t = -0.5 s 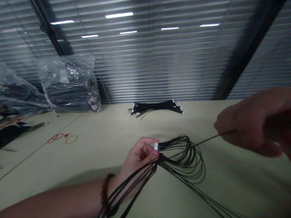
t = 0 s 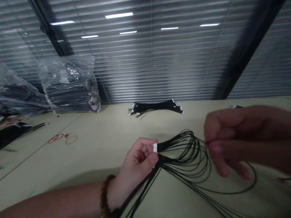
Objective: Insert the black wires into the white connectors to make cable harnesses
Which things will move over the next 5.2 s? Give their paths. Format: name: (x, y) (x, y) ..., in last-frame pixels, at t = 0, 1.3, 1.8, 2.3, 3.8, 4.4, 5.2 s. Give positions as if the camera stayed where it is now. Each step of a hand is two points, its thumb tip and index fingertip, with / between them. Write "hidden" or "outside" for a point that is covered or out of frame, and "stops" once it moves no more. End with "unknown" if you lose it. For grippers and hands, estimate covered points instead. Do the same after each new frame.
left hand: (158, 153)/(157, 145) (165, 162)/(162, 154) (162, 152)/(158, 147) (157, 147)/(153, 139) (159, 155)/(157, 146) (160, 157)/(158, 148) (161, 157)/(158, 147)
right hand: (198, 152)/(209, 165) (173, 159)/(178, 168) (180, 155)/(180, 157) unknown

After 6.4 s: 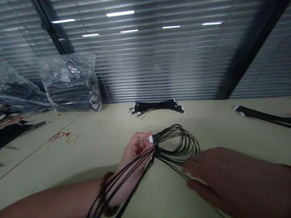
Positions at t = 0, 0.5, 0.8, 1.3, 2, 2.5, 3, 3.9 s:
black wire harness with white connectors: (166, 153) (163, 155) (164, 156) (163, 157) (164, 157) (169, 156) (170, 158) (169, 160)
left hand: (158, 146)/(152, 137) (157, 147)/(153, 141) (158, 147)/(155, 142) (158, 148)/(155, 143) (160, 149)/(156, 144) (157, 148)/(154, 142) (161, 153)/(156, 146) (163, 157)/(157, 147)

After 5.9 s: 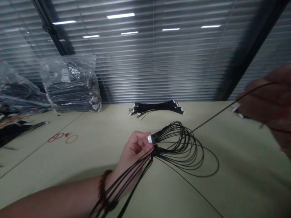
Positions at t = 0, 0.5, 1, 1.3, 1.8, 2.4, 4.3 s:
black wire harness with white connectors: (166, 152) (169, 157) (167, 153) (167, 158) (165, 161) (164, 162) (166, 152)
left hand: (156, 147)/(151, 139) (156, 150)/(154, 143) (156, 148)/(151, 142) (158, 154)/(153, 145) (162, 158)/(157, 147) (165, 162)/(159, 153) (155, 146)/(151, 139)

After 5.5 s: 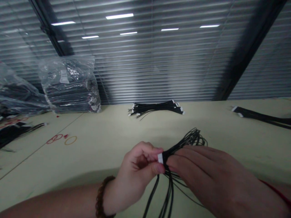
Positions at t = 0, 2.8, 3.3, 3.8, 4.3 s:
black wire harness with white connectors: hidden (157, 105) (153, 88) (225, 105) hidden
left hand: (166, 167)/(163, 154) (141, 141)/(143, 140) (139, 140)/(142, 138) (176, 174)/(181, 174) (181, 173)/(183, 170)
right hand: (183, 166)/(168, 167) (178, 106)/(177, 104) (175, 75)/(177, 74) unknown

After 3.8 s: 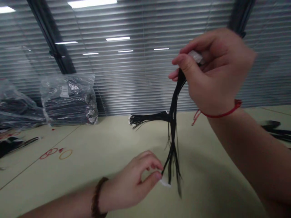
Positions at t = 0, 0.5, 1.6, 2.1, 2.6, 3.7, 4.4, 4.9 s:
black wire harness with white connectors: (173, 124) (209, 109) (178, 125) (167, 105) (170, 107) (164, 122) (165, 116) (161, 118)
left hand: (158, 173)/(161, 173) (162, 172)/(164, 170) (170, 132)/(165, 134) (147, 100)/(142, 108) (146, 111)/(144, 116) (170, 153)/(166, 141) (153, 116)/(151, 126) (154, 118)/(157, 123)

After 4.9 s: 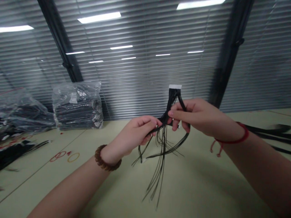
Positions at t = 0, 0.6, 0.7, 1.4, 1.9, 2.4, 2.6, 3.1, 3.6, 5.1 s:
black wire harness with white connectors: (165, 121) (164, 126) (163, 126) (159, 129) (159, 131) (160, 131) (160, 131) (160, 131) (159, 131) (171, 115)
left hand: (159, 122)/(162, 125) (166, 127)/(161, 132) (164, 123)/(159, 129) (158, 122)/(156, 126) (158, 122)/(159, 124) (158, 124)/(157, 123) (157, 126)/(155, 126) (159, 123)/(158, 123) (153, 124)/(152, 128) (146, 119)/(150, 118)
right hand: (165, 116)/(171, 123) (166, 124)/(169, 127) (165, 124)/(169, 128) (162, 127)/(165, 132) (161, 127)/(164, 132) (164, 127)/(171, 134) (164, 126)/(170, 134) (163, 126)/(167, 133) (166, 125)/(174, 130) (168, 111)/(168, 121)

